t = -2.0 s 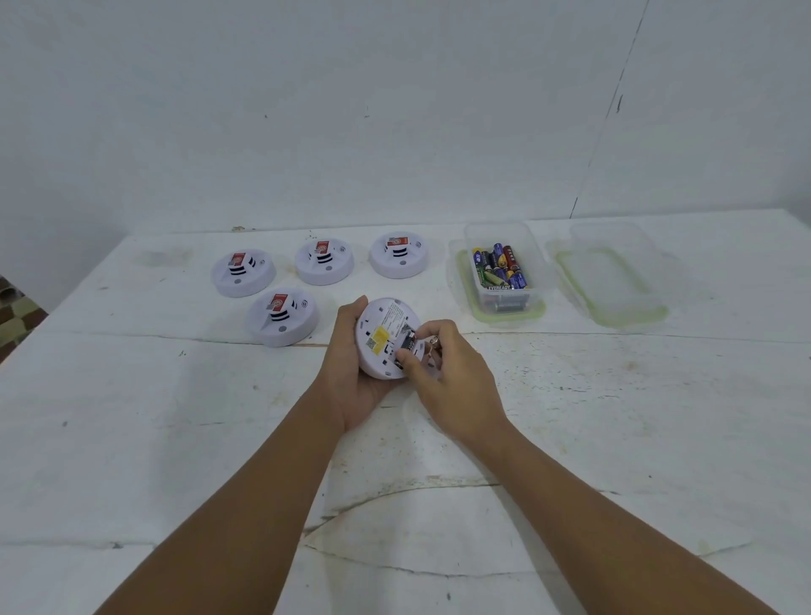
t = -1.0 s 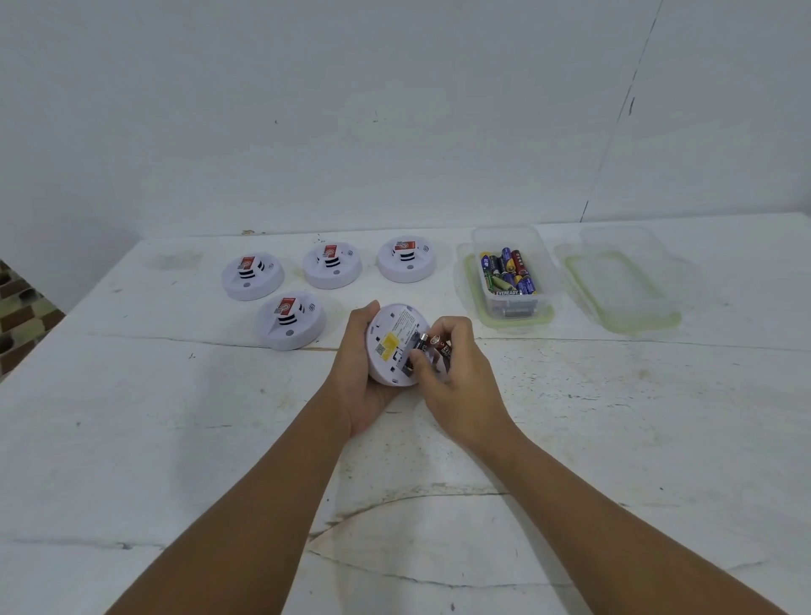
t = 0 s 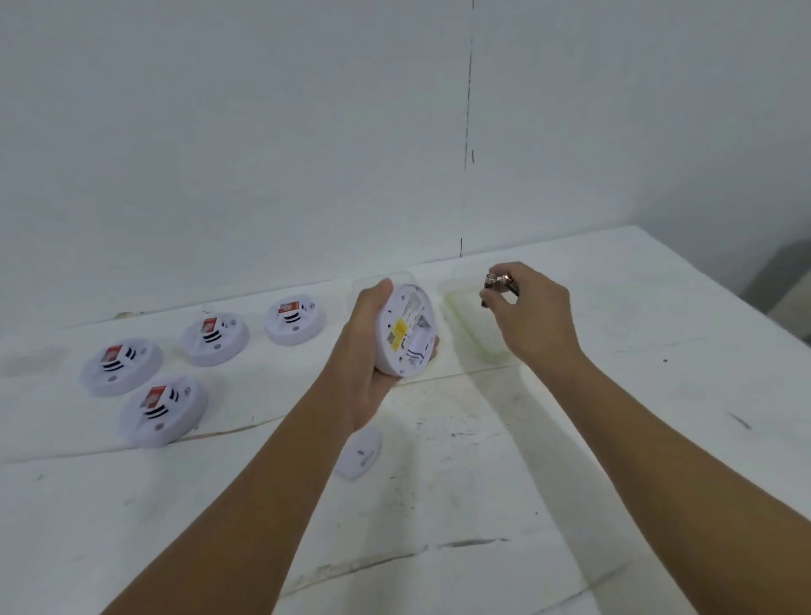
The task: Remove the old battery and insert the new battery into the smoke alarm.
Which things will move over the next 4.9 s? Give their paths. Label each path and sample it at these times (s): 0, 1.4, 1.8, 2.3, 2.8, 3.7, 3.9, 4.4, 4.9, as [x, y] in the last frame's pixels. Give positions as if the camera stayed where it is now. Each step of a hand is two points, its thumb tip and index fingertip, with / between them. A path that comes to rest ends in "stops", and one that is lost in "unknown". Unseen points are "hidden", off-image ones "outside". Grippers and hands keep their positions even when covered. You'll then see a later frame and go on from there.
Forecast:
round white smoke alarm: [405, 330] [302, 363] [295, 372] [301, 371] [299, 371] [303, 396] stops
pair of old black batteries: [499, 285] hidden hidden hidden [481, 325] stops
black AA battery: hidden hidden hidden hidden [328, 284] [322, 390] [317, 395] [322, 392] [326, 389]
left hand: [389, 286]/[418, 298] [275, 327]/[308, 327] [271, 339]/[308, 342] [274, 339]/[313, 344] [275, 336]/[312, 341] [279, 365]/[322, 365] stops
right hand: [488, 291]/[488, 278] [411, 309]/[402, 305] [399, 315]/[383, 323] [389, 334]/[386, 338] [326, 295]/[327, 272] [339, 383]/[332, 371] [331, 385]/[332, 376] [339, 383]/[334, 373] [342, 379]/[340, 368]

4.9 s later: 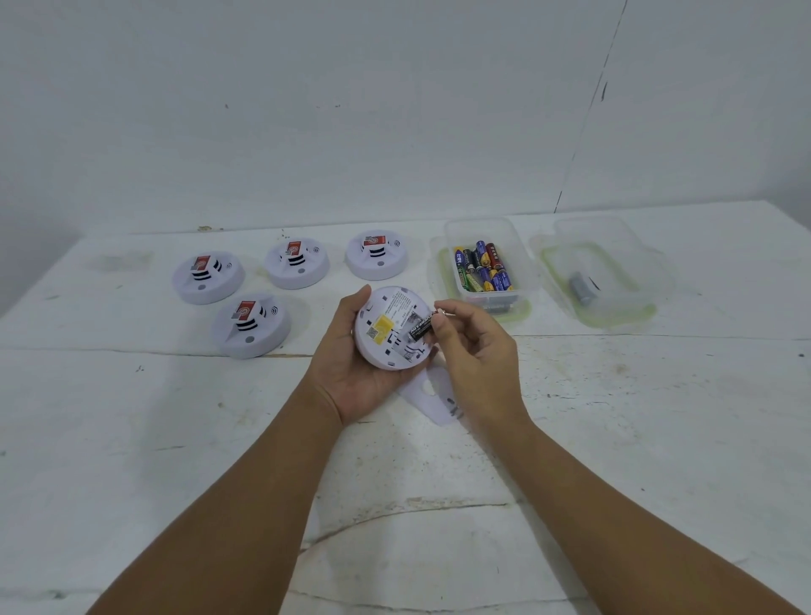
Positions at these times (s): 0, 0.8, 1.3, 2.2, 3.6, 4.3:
black AA battery: [421, 327] [415, 331] [416, 330] [415, 331] [405, 328] [402, 329]
right hand: [440, 320]/[437, 308] [433, 321]/[432, 319] [433, 325]/[430, 302] [414, 336]/[419, 307] [401, 348]/[406, 329] [402, 347]/[413, 322]

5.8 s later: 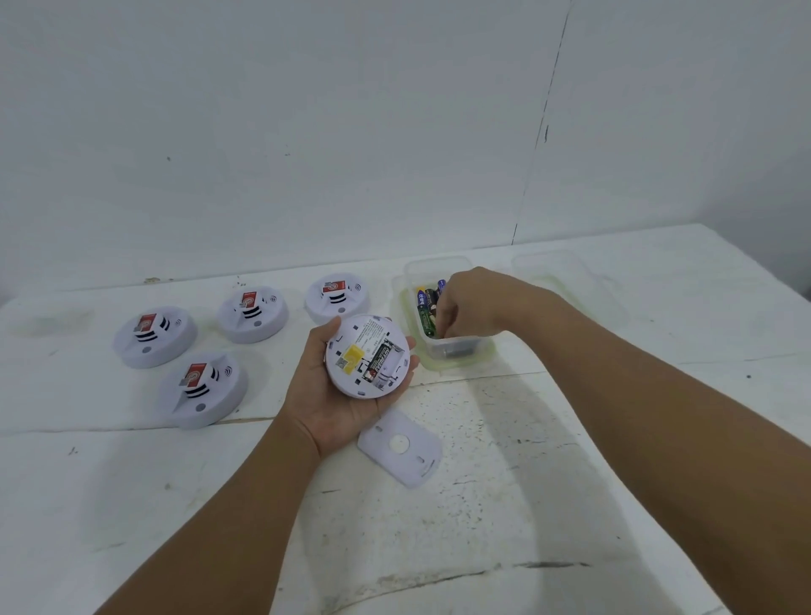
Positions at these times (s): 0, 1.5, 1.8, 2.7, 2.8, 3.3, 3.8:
black AA battery: hidden [429, 295] [394, 304] [402, 368] [401, 375] stops
right hand: [449, 332]/[440, 337] [418, 273]/[422, 272] [398, 290]/[394, 281] [418, 370]/[417, 351] [416, 369]/[418, 355] stops

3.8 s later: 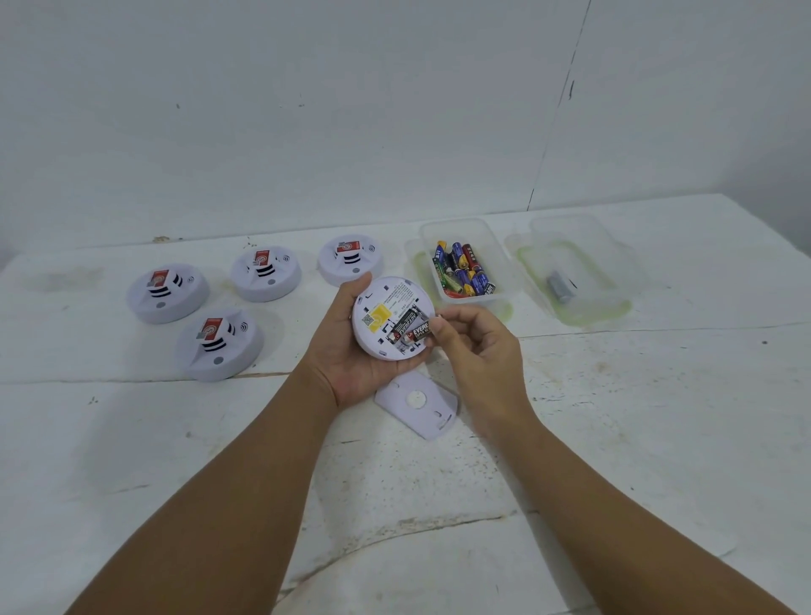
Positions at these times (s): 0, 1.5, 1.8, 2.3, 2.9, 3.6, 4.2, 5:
round white smoke alarm: [393, 318] [391, 318] [391, 318] [391, 318] [392, 317] [390, 322] [389, 321] [340, 323]
white plastic mounting plate: [417, 401] [417, 401] [417, 401] [417, 401] [417, 401] [417, 401] [417, 401] [403, 384]
black AA battery: [403, 323] [402, 323] [401, 323] [401, 323] [402, 323] [399, 329] [397, 328] [351, 327]
black AA battery: [419, 331] [418, 327] [415, 328] [413, 329] [427, 320] [407, 339] [405, 336] [360, 334]
left hand: [377, 277]/[421, 294] [375, 277]/[417, 292] [373, 278]/[415, 296] [373, 276]/[417, 295] [373, 278]/[415, 293] [377, 281]/[423, 299] [370, 280]/[419, 301] [309, 287]/[350, 293]
right hand: [438, 323]/[440, 315] [432, 330]/[435, 306] [429, 330]/[431, 309] [427, 331]/[429, 311] [436, 321]/[445, 310] [415, 335]/[422, 340] [407, 343]/[406, 340] [367, 400]/[386, 355]

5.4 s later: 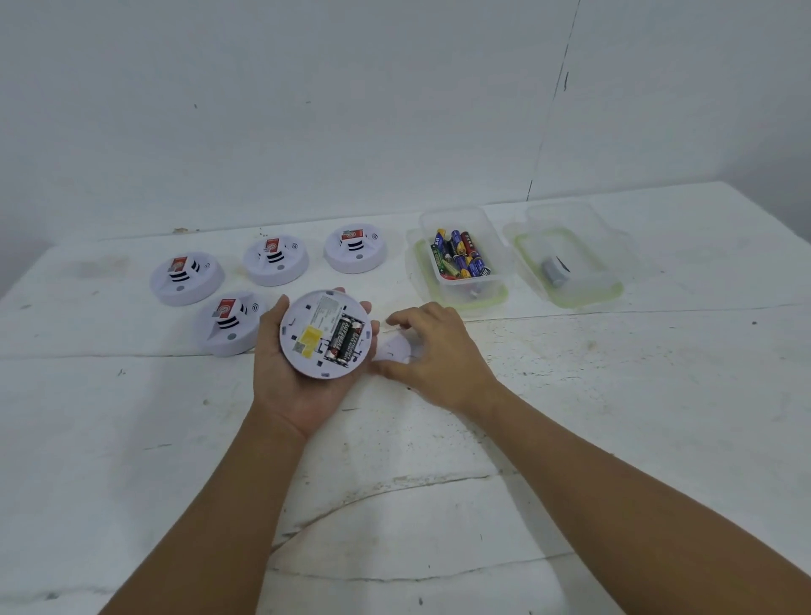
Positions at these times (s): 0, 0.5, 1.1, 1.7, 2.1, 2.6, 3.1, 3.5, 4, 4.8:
round white smoke alarm: [326, 334] [332, 328] [338, 328] [338, 330] [338, 329] [341, 332] [342, 332] [343, 332] [352, 324] [379, 338]
white plastic mounting plate: [397, 347] [402, 360] [344, 331] [336, 329] [334, 328] [339, 330] [341, 331] [341, 331] [371, 326] hidden
left hand: [291, 300]/[340, 297] [302, 293]/[347, 292] [287, 311]/[335, 301] [310, 289]/[362, 304] [315, 290]/[366, 305] [320, 289]/[365, 300] [322, 290]/[369, 302] [322, 290]/[370, 303] [319, 283]/[371, 296] [341, 319]/[348, 315]
right hand: [370, 364]/[391, 322] [391, 378]/[404, 330] [341, 330]/[352, 284] [319, 352]/[326, 311] [316, 341]/[333, 309] [321, 344]/[348, 296] [332, 352]/[348, 298] [328, 348]/[358, 303] [331, 335]/[353, 296] [407, 329]/[391, 315]

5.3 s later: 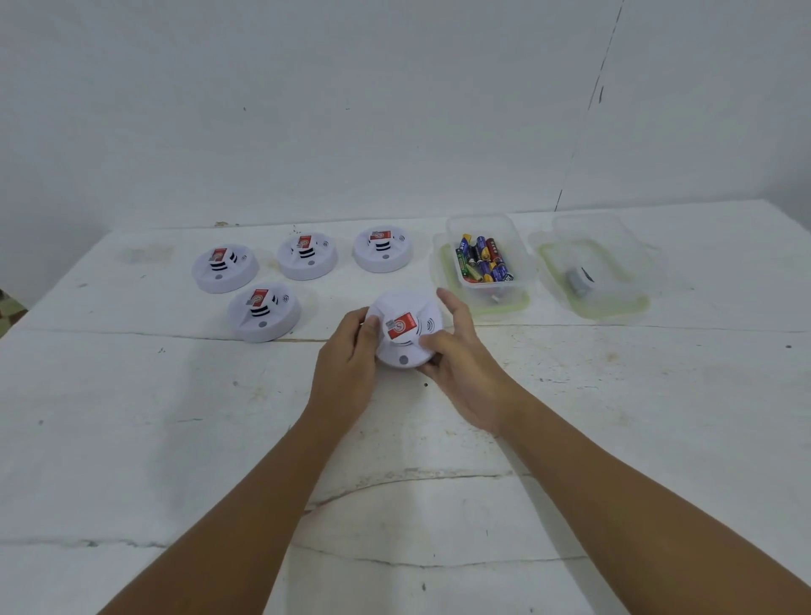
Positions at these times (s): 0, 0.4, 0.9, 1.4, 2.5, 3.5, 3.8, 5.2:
right hand: [421, 341]/[432, 292] [403, 365]/[412, 311] [409, 367]/[408, 315] [411, 367]/[410, 313] [410, 369]/[409, 316] [408, 373]/[426, 306] stops

